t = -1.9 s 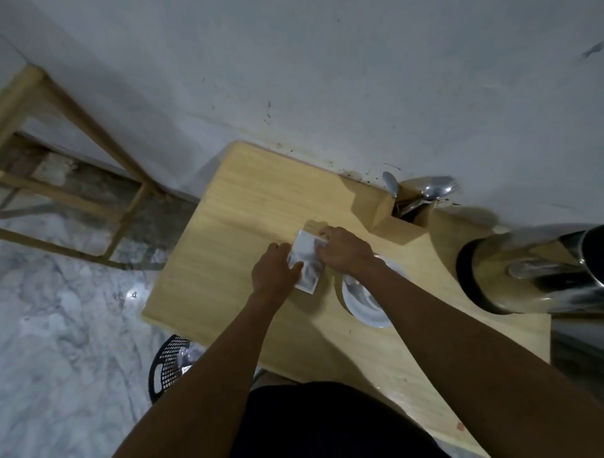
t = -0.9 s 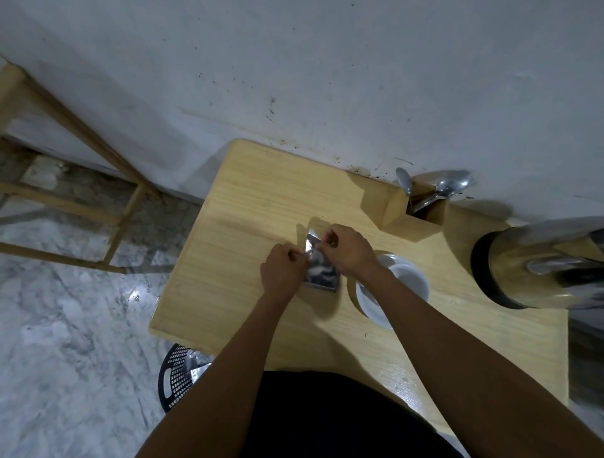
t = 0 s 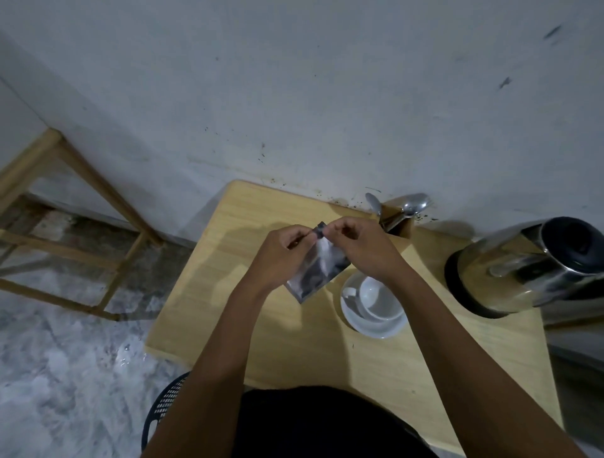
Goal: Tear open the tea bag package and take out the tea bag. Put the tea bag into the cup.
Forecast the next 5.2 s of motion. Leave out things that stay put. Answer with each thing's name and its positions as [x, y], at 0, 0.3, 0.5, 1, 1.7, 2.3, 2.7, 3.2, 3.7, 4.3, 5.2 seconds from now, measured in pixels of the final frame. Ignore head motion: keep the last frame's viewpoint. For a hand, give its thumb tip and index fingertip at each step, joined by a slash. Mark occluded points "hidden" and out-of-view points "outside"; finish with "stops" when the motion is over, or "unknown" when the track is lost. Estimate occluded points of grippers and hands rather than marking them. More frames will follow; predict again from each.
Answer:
silver foil tea packet: [317, 265] [328, 257] [333, 255] [340, 248] [329, 253] [330, 246] [327, 243] [296, 244] [285, 264] [307, 267] [435, 315]
narrow silver foil strip: hidden hidden hidden hidden hidden hidden hidden [393, 234] [304, 282] stops
left hand: [313, 234]/[318, 241] [323, 230]/[329, 242] [326, 225]/[336, 235] [336, 215]/[343, 225] [327, 200]/[342, 217] [332, 202]/[340, 209] [326, 214]/[332, 216] [294, 220]/[301, 224] [280, 242]/[286, 251] [301, 247]/[307, 250] [360, 297]/[357, 277]
right hand: [327, 228]/[323, 233] [336, 227]/[334, 227] [338, 222]/[338, 225] [346, 214]/[347, 216] [339, 210]/[338, 208] [349, 196]/[349, 195] [357, 202]/[355, 198] [420, 221]/[420, 216] [315, 265]/[312, 261] [325, 279]/[318, 277] [446, 325]/[466, 317]

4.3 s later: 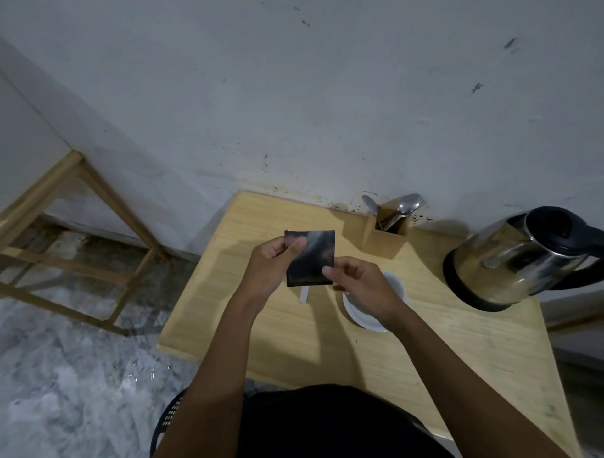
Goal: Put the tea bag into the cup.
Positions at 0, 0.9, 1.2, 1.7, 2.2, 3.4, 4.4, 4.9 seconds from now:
silver foil tea packet: [310, 258] [437, 303] [411, 292] [403, 275] [401, 275] [393, 275] [391, 268] [396, 269]
left hand: [303, 239]/[309, 243] [361, 291]/[358, 273] [355, 290]/[357, 282] [359, 286]/[361, 274] [378, 269]/[377, 272] [381, 273]/[374, 278] [391, 274]/[379, 281] [391, 273]/[383, 279]
right hand: [326, 269]/[320, 269] [443, 312]/[461, 303] [428, 295]/[427, 275] [414, 274]/[403, 254] [414, 273]/[412, 245] [411, 278]/[410, 269] [403, 277]/[399, 273] [409, 278]/[406, 274]

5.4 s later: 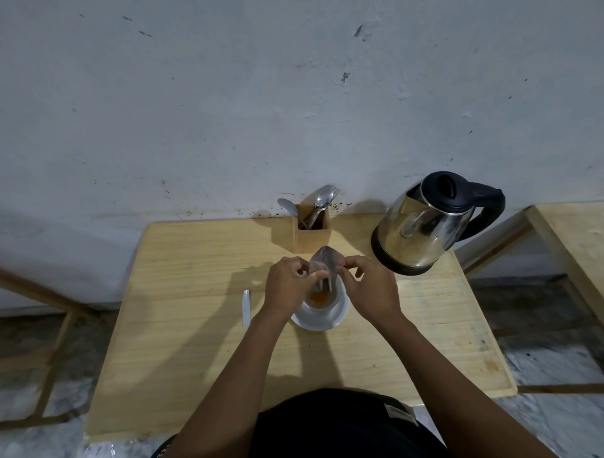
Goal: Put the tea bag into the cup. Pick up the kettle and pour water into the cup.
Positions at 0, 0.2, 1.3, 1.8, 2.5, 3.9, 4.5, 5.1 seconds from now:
silver foil tea packet: [326, 266] [325, 267] [256, 292] [256, 299] stops
steel electric kettle with black handle: [428, 222] [428, 222] [428, 222] [428, 222] [428, 222] [427, 224] [435, 204] [420, 247]
left hand: [328, 271]/[310, 279] [327, 271]/[311, 279] [246, 299]/[245, 312] [257, 314]/[254, 295] [302, 287]/[300, 289] [300, 288]/[300, 296] [302, 288]/[303, 299] [297, 294]/[302, 293]
right hand: [341, 265]/[340, 263] [342, 264]/[341, 262] [308, 298]/[322, 267] [305, 304]/[320, 272] [382, 264]/[383, 256] [470, 180]/[494, 206] [484, 152]/[510, 181] [393, 196]/[444, 193]

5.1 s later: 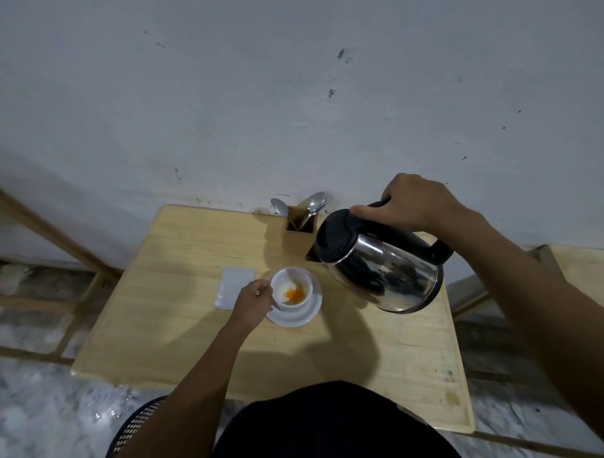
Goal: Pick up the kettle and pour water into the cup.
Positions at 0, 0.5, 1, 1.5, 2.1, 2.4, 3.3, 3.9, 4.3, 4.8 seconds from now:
steel electric kettle with black handle: [379, 262] [360, 274] [361, 265] [375, 258] [378, 254] [379, 253] [381, 257] [382, 262] [382, 261] [408, 245]
right hand: [351, 208]/[401, 213] [305, 241]/[345, 229] [300, 237]/[324, 217] [309, 233]/[345, 210] [311, 229]/[345, 205] [311, 229]/[346, 204] [313, 233]/[345, 205] [325, 230]/[365, 215] [375, 210]/[423, 222] [463, 201]/[479, 237]

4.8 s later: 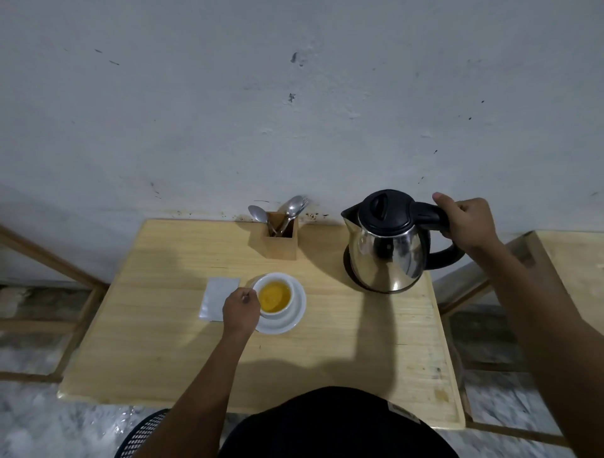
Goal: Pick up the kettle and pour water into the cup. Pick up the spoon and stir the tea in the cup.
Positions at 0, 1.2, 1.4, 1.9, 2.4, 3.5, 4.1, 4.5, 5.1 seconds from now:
small metal spoon: [266, 222] [266, 222] [266, 222] [266, 222] [267, 220] [286, 297] [279, 289] [263, 300] [265, 304]
right hand: [434, 195]/[453, 231] [447, 206]/[439, 205] [397, 215]/[401, 204] [282, 227]/[280, 231] [275, 220]/[280, 228] [295, 299]/[297, 294] [295, 282]/[294, 283] [276, 289]/[280, 287] [277, 289]/[282, 288]

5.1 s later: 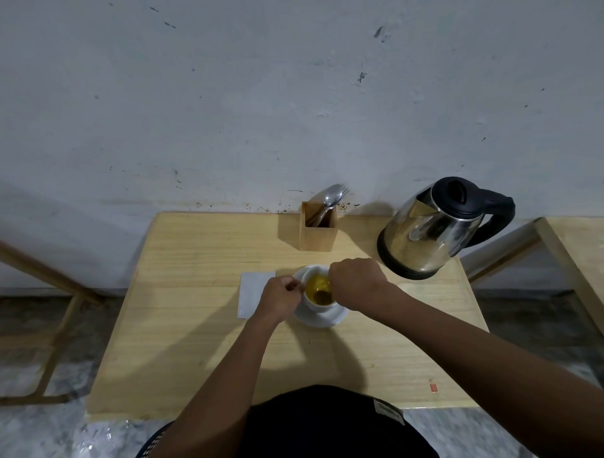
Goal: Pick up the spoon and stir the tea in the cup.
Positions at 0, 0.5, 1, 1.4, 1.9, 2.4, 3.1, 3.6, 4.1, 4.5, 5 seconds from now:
small metal spoon: [325, 297] [333, 286] [330, 277] [321, 295] [351, 288] [350, 299] [354, 299] [353, 294] [362, 288] [369, 289] [363, 290]
right hand: [338, 281]/[341, 279] [345, 270]/[346, 269] [338, 267]/[339, 267] [335, 281]/[340, 277] [366, 297]/[363, 291] [363, 316]/[361, 306] [363, 313]/[359, 304] [363, 309]/[360, 299] [379, 307]/[371, 310] [378, 303]/[371, 306] [373, 302]/[370, 308]

